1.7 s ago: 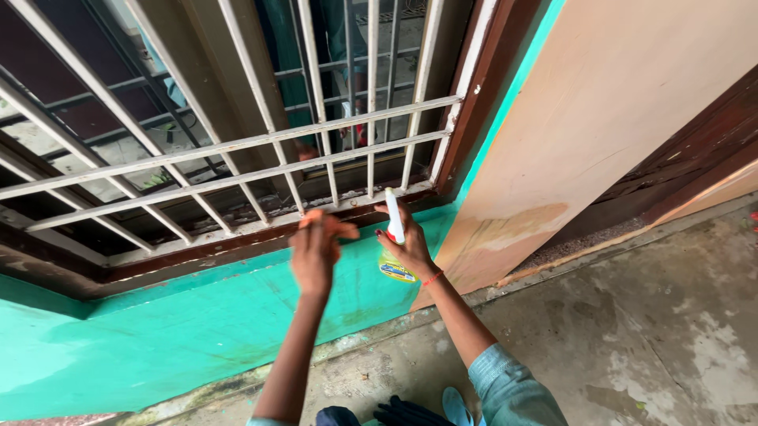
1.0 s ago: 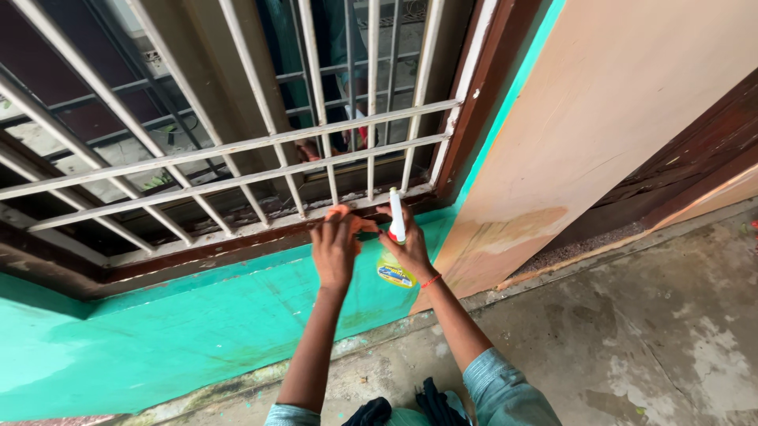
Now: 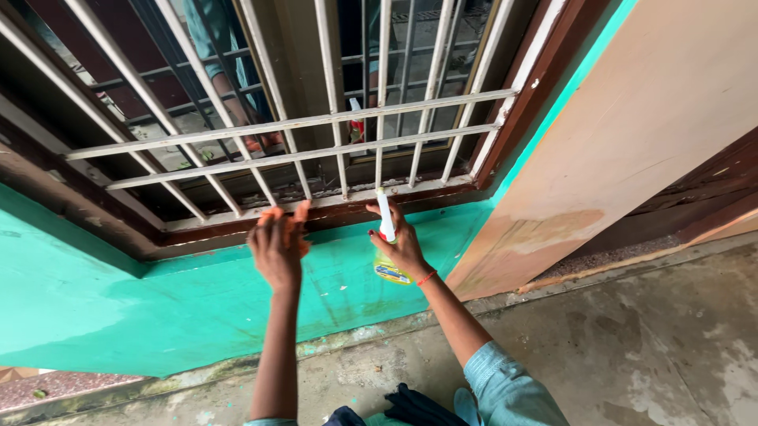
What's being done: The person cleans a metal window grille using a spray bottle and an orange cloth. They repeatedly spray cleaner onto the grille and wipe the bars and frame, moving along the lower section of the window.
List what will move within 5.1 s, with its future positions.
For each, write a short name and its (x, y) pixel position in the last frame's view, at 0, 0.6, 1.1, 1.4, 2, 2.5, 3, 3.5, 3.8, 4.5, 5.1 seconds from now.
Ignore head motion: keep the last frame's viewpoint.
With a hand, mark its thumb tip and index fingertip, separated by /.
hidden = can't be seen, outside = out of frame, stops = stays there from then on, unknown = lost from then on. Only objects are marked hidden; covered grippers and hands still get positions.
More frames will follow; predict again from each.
orange cloth: (289, 224) (362, 209) (288, 228) (194, 251) (329, 227) (362, 213) (281, 227) (191, 251) (239, 238) (254, 232) (101, 195)
spray bottle of yellow cleaner: (390, 246) (393, 244) (392, 248) (388, 251) (394, 246) (394, 247) (335, 258) (297, 266) (300, 264) (299, 264) (288, 266)
left hand: (293, 226)/(279, 212) (364, 222)/(363, 204) (290, 240)/(289, 220) (196, 254)/(194, 239) (329, 233)/(328, 216) (366, 226)/(365, 209) (281, 236)/(283, 220) (197, 257)/(190, 241) (242, 247)/(238, 228) (255, 244)/(253, 226) (115, 202)/(87, 184)
right hand: (370, 235)/(374, 206) (374, 234)/(382, 201) (375, 234)/(381, 203) (374, 237)/(382, 206) (376, 234)/(381, 204) (376, 236)/(379, 205) (316, 247)/(318, 218) (279, 253)/(289, 213) (281, 251)/(291, 214) (282, 251)/(291, 214) (269, 250)/(279, 216)

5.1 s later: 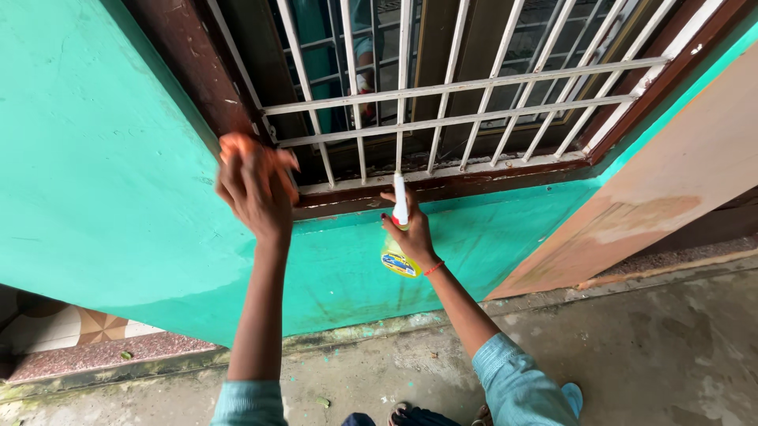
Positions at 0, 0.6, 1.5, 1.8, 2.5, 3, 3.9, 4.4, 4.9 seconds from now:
orange cloth: (261, 159) (287, 191) (274, 197) (284, 208) (278, 193) (352, 178) (328, 171) (320, 169) (333, 184)
left hand: (268, 166)/(254, 148) (302, 206)/(304, 183) (300, 198)/(299, 181) (309, 209)/(306, 195) (305, 199)/(299, 185) (366, 195)/(357, 178) (331, 159)/(319, 155) (321, 157)/(315, 149) (338, 172)/(328, 164)
right hand: (383, 218)/(394, 186) (376, 221)/(380, 196) (377, 223)/(382, 191) (376, 222)/(379, 193) (375, 220)/(380, 191) stops

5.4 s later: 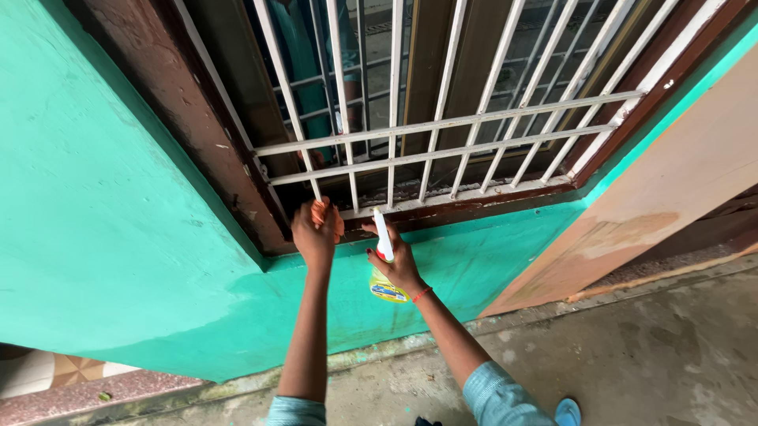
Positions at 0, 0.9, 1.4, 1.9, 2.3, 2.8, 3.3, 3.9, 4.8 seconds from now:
orange cloth: (327, 218) (311, 197) (327, 222) (353, 199) (356, 199) (361, 213) (349, 189) (326, 225) (312, 226)
spray bottle of yellow cleaner: (386, 264) (382, 263) (382, 262) (388, 263) (386, 262) (386, 263) (382, 261) (388, 261) (338, 251)
left hand: (330, 207)/(318, 205) (310, 181)/(303, 175) (328, 213)/(310, 209) (357, 191)/(344, 188) (360, 185)/(356, 176) (359, 204)/(353, 198) (348, 175)/(339, 168) (328, 218)/(319, 206) (323, 232)/(315, 222)
right hand: (367, 253)/(370, 223) (362, 254)/(365, 221) (361, 255)/(364, 220) (370, 255)/(374, 218) (371, 253)/(379, 215) (369, 255)/(379, 219) (365, 252)/(367, 216) (368, 255)/(368, 220) (303, 245)/(308, 216)

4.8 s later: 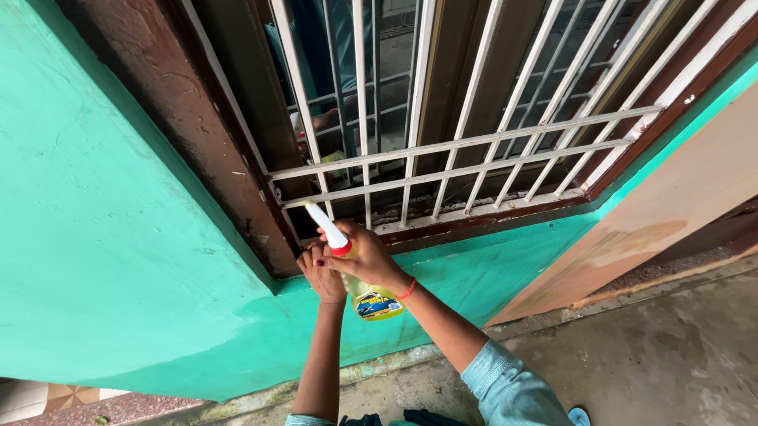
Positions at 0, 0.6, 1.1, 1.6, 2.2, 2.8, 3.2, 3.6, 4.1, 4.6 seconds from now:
orange cloth: (326, 243) (316, 244) (338, 248) (344, 252) (342, 249) (373, 199) (380, 210) (392, 205) (394, 230) (393, 240)
spray bottle of yellow cleaner: (355, 270) (356, 272) (374, 274) (397, 264) (421, 257) (472, 278) (479, 272) (464, 250) (452, 246) (472, 264)
left hand: (335, 249)/(327, 239) (338, 249)/(329, 240) (347, 245)/(336, 232) (349, 245)/(338, 231) (341, 245)/(330, 232) (374, 193)/(359, 181) (383, 220)/(376, 198) (391, 194)/(377, 183) (410, 232)/(379, 211) (390, 258)/(385, 230)
right hand: (321, 265)/(325, 236) (321, 269)/(332, 234) (334, 262)/(348, 244) (372, 244)/(372, 222) (396, 242)/(393, 210) (469, 261)/(435, 236) (483, 252)/(445, 231) (456, 245)/(444, 203) (442, 231)/(449, 198) (462, 252)/(469, 225)

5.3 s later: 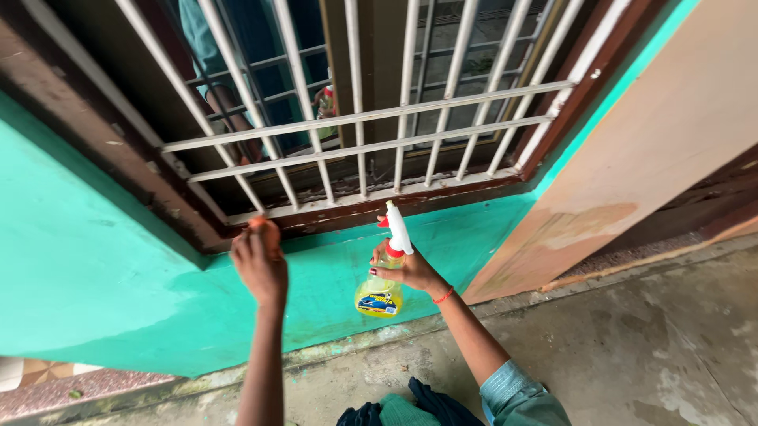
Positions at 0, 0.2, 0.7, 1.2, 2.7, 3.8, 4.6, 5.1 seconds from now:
orange cloth: (265, 233) (272, 225) (329, 187) (323, 185) (320, 183) (335, 205) (341, 198) (323, 182)
spray bottle of yellow cleaner: (387, 265) (388, 251) (405, 217) (388, 208) (394, 205) (395, 203) (395, 200) (383, 211)
left hand: (271, 249)/(261, 223) (282, 223)/(261, 207) (332, 188)/(312, 167) (327, 174)/(312, 167) (323, 170)/(313, 168) (339, 196)/(324, 195) (343, 192)/(330, 192) (323, 169)/(314, 162)
right hand: (373, 273)/(376, 224) (370, 246)/(383, 197) (393, 210)/(413, 167) (373, 207)/(382, 164) (382, 194)/(394, 150) (383, 195)/(398, 154) (379, 198)/(389, 153) (362, 213)/(367, 168)

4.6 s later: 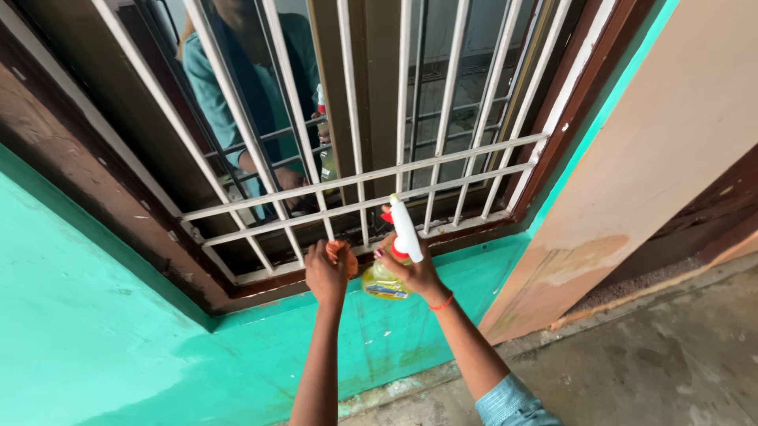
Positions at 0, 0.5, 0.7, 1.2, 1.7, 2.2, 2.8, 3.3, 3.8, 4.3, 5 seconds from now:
orange cloth: (341, 257) (323, 243) (328, 248) (332, 261) (334, 264) (328, 245) (327, 264) (323, 254) (326, 252) (335, 268) (366, 241)
spray bottle of yellow cleaner: (394, 256) (384, 267) (390, 261) (393, 258) (384, 261) (382, 262) (387, 261) (388, 261) (390, 261) (394, 259) (446, 252)
left hand: (343, 250)/(331, 252) (323, 231)/(313, 226) (329, 236)/(316, 230) (334, 245)/(320, 240) (336, 255)/(324, 252) (327, 233)/(320, 234) (329, 250)/(320, 243) (325, 244)/(315, 239) (328, 238)/(315, 235) (337, 255)/(324, 260) (363, 232)/(350, 225)
right hand: (379, 255)/(384, 212) (365, 271)/(366, 228) (375, 262)/(381, 219) (379, 255)/(391, 212) (367, 260)/(375, 217) (363, 260)/(367, 225) (370, 258)/(377, 217) (371, 261)/(375, 217) (371, 262)/(373, 217) (380, 257)/(384, 216) (436, 244)/(446, 206)

